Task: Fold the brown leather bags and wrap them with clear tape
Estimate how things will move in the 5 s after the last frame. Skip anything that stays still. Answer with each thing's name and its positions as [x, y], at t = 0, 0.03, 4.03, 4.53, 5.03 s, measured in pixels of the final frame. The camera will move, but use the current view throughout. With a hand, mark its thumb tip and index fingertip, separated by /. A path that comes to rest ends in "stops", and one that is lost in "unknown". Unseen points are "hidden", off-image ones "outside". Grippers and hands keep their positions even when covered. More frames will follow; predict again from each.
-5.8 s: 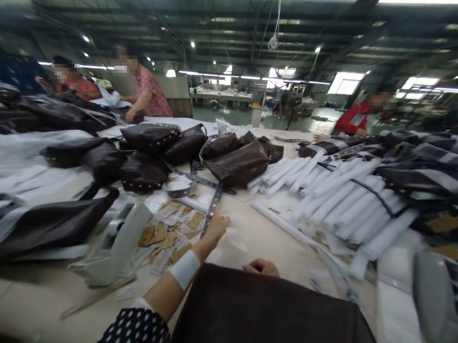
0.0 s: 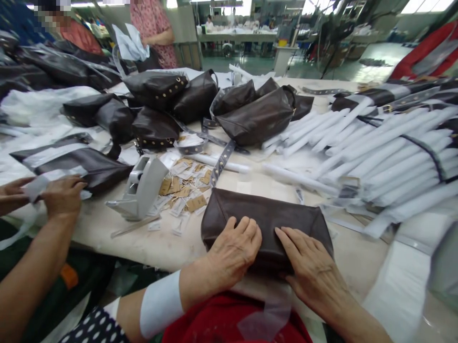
brown leather bag: [266, 229] [265, 229] [254, 212] [258, 212] [276, 234]
left hand: [247, 248]/[258, 234] [248, 248]/[257, 237] [216, 253]/[231, 240] [214, 250]/[235, 243] [216, 254]/[233, 254]

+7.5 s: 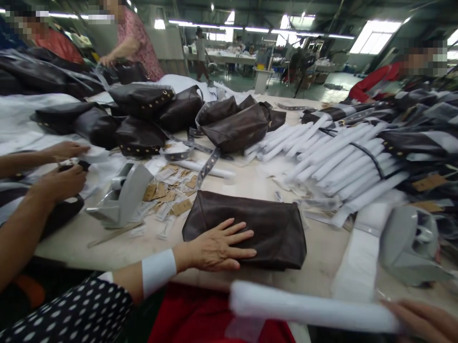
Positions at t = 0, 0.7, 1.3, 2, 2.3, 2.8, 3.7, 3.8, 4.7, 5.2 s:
translucent white wrapping strip: [265, 189] [265, 189] [265, 189] [262, 187] [263, 185] [291, 191] [274, 227] [276, 226] [274, 234] [274, 231]
left hand: [238, 270]/[253, 256] [233, 261]/[253, 256] [249, 262]/[266, 252] unknown

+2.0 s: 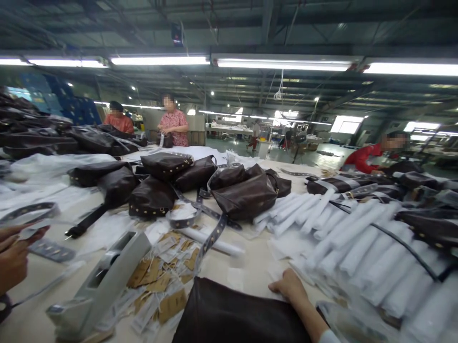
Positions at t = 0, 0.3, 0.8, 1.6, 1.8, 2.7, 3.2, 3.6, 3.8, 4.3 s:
translucent white wrapping strip: [278, 276] [281, 280] [329, 321] outside outside outside outside outside outside outside
right hand: [275, 288]/[280, 278] [272, 275]/[278, 275] [320, 338]/[317, 338] outside outside outside outside outside outside outside

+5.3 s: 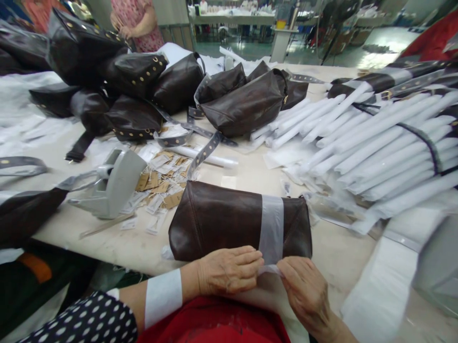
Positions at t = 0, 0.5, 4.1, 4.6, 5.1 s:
brown leather bag: [240, 222] [239, 224] hidden hidden [226, 226]
piece of clear tape: hidden hidden outside outside [449, 327]
right hand: [287, 269]/[274, 268] [276, 248]/[276, 261] outside outside outside

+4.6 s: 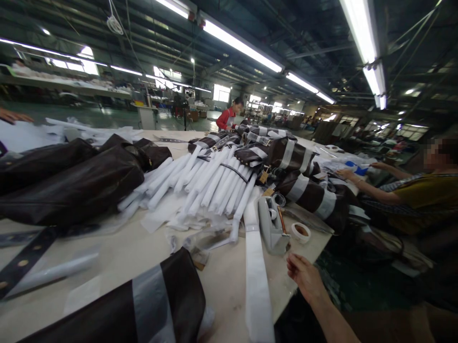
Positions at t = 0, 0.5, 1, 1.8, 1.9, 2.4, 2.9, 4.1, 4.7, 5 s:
translucent white wrapping strip: [82, 295] [82, 295] [82, 295] [82, 295] [82, 295] [82, 295] [82, 295] [82, 295] [26, 309] outside
piece of clear tape: [288, 250] [271, 274] outside [161, 340] [159, 339] outside outside hidden hidden hidden
right hand: [288, 252]/[291, 255] [277, 286]/[282, 289] [166, 335]/outside [159, 319]/[159, 299] [158, 304]/[162, 292] outside outside unknown

